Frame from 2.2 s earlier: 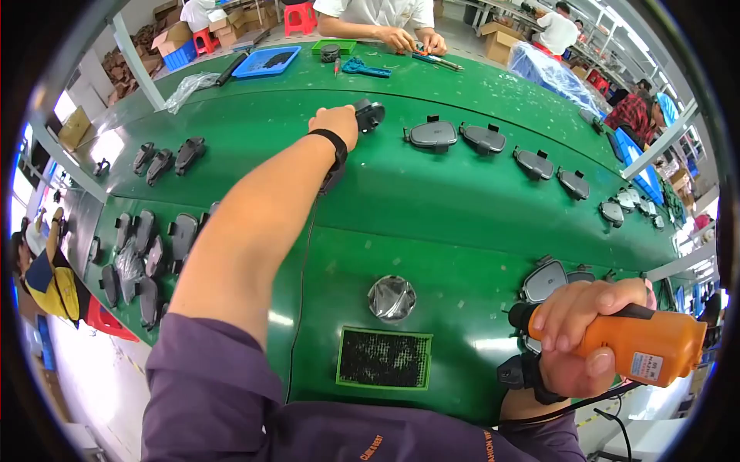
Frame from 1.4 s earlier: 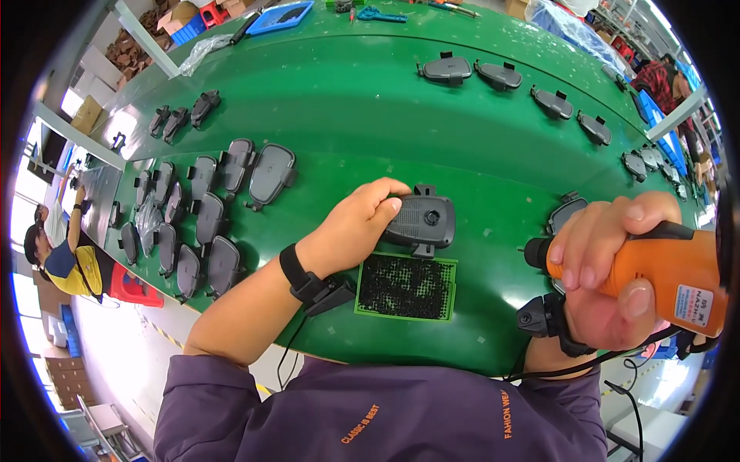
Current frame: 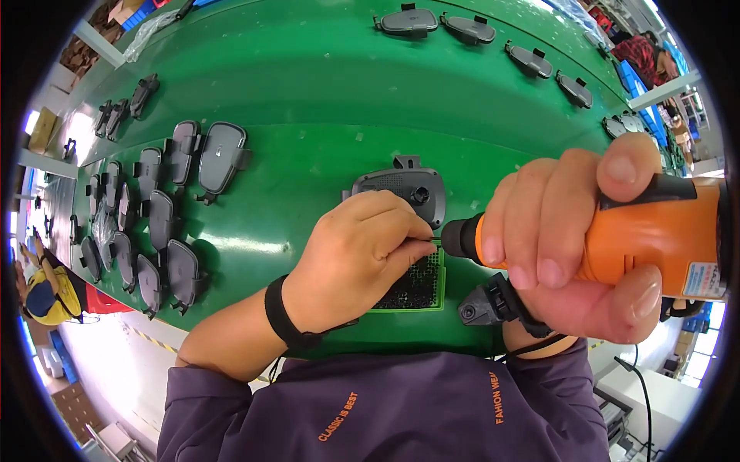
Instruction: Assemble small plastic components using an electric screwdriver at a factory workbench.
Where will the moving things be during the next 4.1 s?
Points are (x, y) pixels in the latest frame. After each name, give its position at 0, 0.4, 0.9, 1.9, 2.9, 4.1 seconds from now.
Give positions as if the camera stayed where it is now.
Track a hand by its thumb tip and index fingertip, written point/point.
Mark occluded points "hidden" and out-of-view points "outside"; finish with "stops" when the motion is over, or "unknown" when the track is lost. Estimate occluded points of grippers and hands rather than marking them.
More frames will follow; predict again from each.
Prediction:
orange electric screwdriver: (607, 239) (603, 210) (560, 116) (554, 133) (597, 267) (497, 270)
left hand: (421, 247)/(419, 236) (409, 239)/(421, 210) (386, 235)/(401, 200) (389, 237)/(404, 203) (393, 288)/(390, 278) (383, 270)/(405, 208)
right hand: (647, 254)/(597, 118) (637, 197)/(580, 98) (531, 102)/(504, 79) (521, 131)/(498, 116) (592, 339)/(594, 210) (573, 375)/(559, 210)

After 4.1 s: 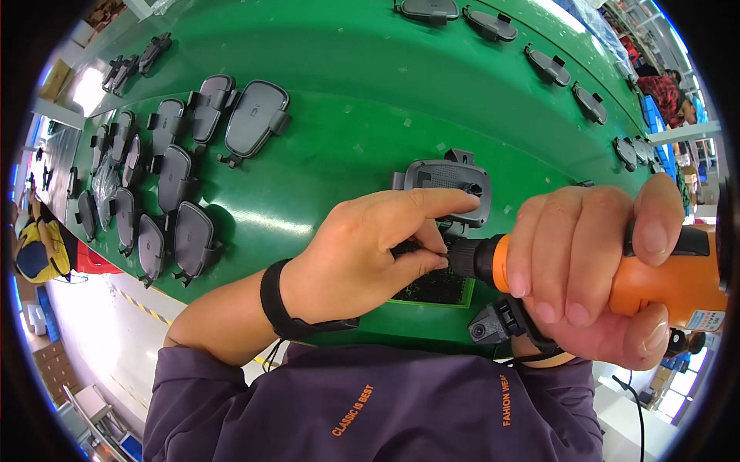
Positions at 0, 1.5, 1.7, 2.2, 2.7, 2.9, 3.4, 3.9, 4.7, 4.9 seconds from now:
orange electric screwdriver: (601, 271) (571, 191) (634, 249) (663, 292) (646, 301) (639, 305) (636, 303) (632, 237) (614, 239) (611, 236)
left hand: (425, 259)/(465, 200) (429, 218)/(438, 161) (427, 222)/(439, 169) (419, 283)/(427, 268) (438, 272)/(448, 263) (454, 270)/(470, 247) (462, 278)/(488, 244) (417, 216)/(449, 181) (421, 213)/(451, 183) unknown
right hand: (643, 355)/(655, 232) (475, 199)/(475, 149) (607, 272)/(599, 182) (659, 313)/(660, 227) (635, 356)/(654, 259) (633, 365)/(653, 275) (639, 369)/(661, 288) (634, 242)/(614, 172) (609, 247)/(590, 203) (606, 246)/(587, 204)

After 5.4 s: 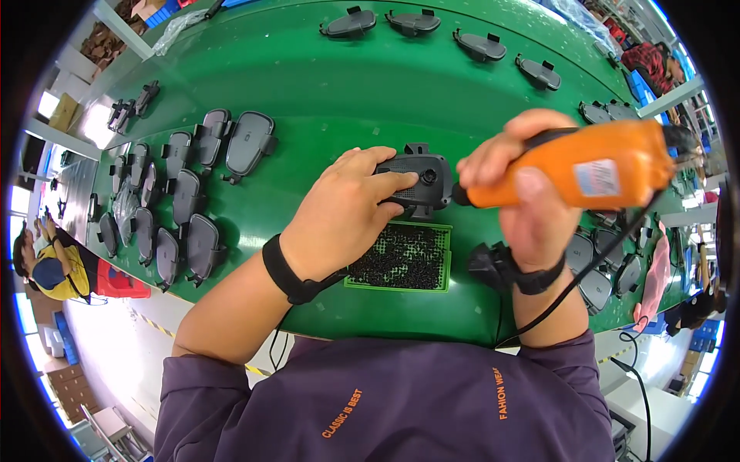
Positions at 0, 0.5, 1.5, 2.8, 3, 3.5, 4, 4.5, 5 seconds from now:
orange electric screwdriver: (567, 171) (611, 213) (496, 193) (428, 44) (429, 47) (413, 48) (557, 94) (582, 164) (553, 161)
left hand: (390, 207)/(408, 176) (409, 281)/(415, 273) (400, 233)/(404, 223) (397, 187)/(381, 152) (399, 190)/(383, 158) (399, 193)/(384, 161) (395, 195)/(384, 155) (385, 211)/(411, 178) (383, 208)/(409, 179)
right hand: (529, 169)/(516, 126) (615, 224)/(595, 132) (544, 255)/(512, 116) (412, 42)/(377, 19) (393, 47)/(377, 32) (352, 71)/(363, 63) (598, 95)/(483, 27) (660, 217)/(560, 87) (657, 225)/(531, 81)

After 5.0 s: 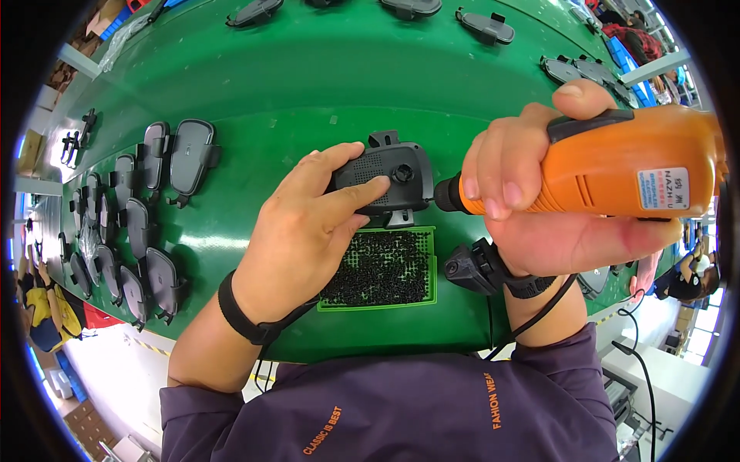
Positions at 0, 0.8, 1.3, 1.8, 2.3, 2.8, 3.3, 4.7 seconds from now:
orange electric screwdriver: (584, 171) (569, 171) (570, 181) (575, 178) (592, 187) (644, 322) (669, 320) (646, 295)
left hand: (351, 217)/(378, 179) (354, 218)/(382, 182) (353, 216)/(385, 181) (353, 217)/(386, 181) (358, 217)/(381, 180) (420, 295)/(418, 271) (290, 359)/(278, 327) (430, 277)/(427, 260)
right hand: (696, 264)/(552, 50) (679, 241)/(522, 55) (670, 258)/(541, 82) (668, 253)/(550, 105) (693, 263)/(605, 94) unknown

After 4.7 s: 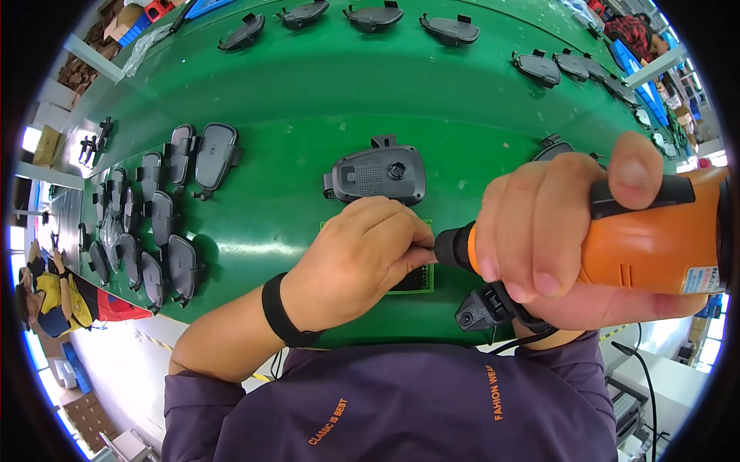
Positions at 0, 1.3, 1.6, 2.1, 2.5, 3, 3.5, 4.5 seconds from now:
orange electric screwdriver: (601, 240) (544, 163) (548, 164) (543, 165) (624, 213) (648, 216) (636, 225) (517, 49)
black plastic phone holder: (377, 176) (377, 176) (377, 176) (377, 176) (375, 180) (188, 64) (206, 53) (264, 25)
left hand: (422, 260)/(417, 243) (361, 210)/(377, 175) (363, 210)/(379, 173) (363, 206)/(379, 170) (363, 213)/(379, 172) (184, 78)/(176, 66) (188, 66)/(180, 56) (250, 56)/(255, 32)
right hand: (682, 320)/(633, 161) (643, 237)/(491, 78) (637, 243)/(493, 115) (632, 240)/(490, 120) (692, 305)/(600, 115) (708, 319)/(654, 125) (680, 312)/(642, 144) (653, 134)/(524, 20)

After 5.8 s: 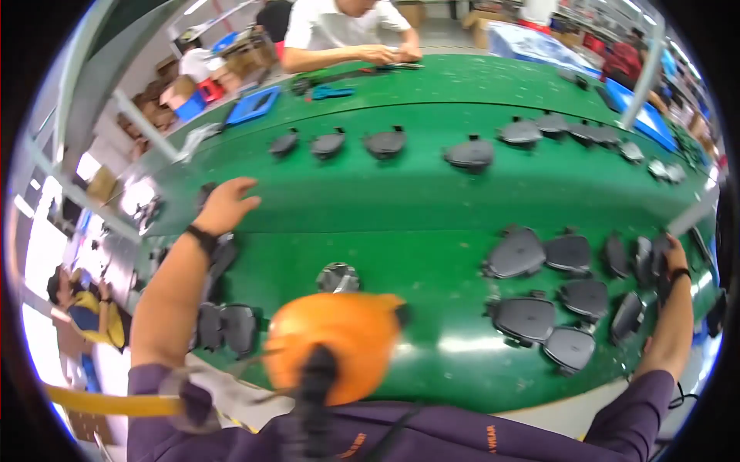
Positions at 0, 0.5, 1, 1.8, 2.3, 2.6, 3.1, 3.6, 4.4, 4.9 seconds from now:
orange electric screwdriver: (333, 344) (333, 344) (333, 344) (333, 344) (333, 344) (333, 344) (333, 344) (380, 354) (579, 229) (588, 270)
black plastic phone holder: (283, 144) (276, 142) (259, 129) (656, 269) (642, 287) (644, 290) (645, 306) (645, 306) hidden hidden
black plastic phone holder: (328, 144) (328, 144) (328, 144) (328, 144) (328, 144) (328, 144) (328, 144) (328, 144) (315, 203) (362, 281)
left hand: (256, 202)/(251, 183) (279, 159)/(261, 141) (253, 131)/(249, 124) (370, 160)/(376, 149) (275, 163)/(275, 141) (278, 162)/(288, 137) (279, 159)/(283, 155) (291, 157)/(294, 138) (281, 197)/(296, 193) (339, 270)/(341, 260)
right hand: (665, 251)/(664, 232) (665, 221)/(670, 205) (612, 211)/(611, 168) (650, 292)/(656, 295) (642, 310)/(646, 283) (653, 306)/(665, 276) (516, 323)/(521, 267) (271, 438)/(204, 307) (430, 288)/(498, 163) (419, 372)/(449, 220)

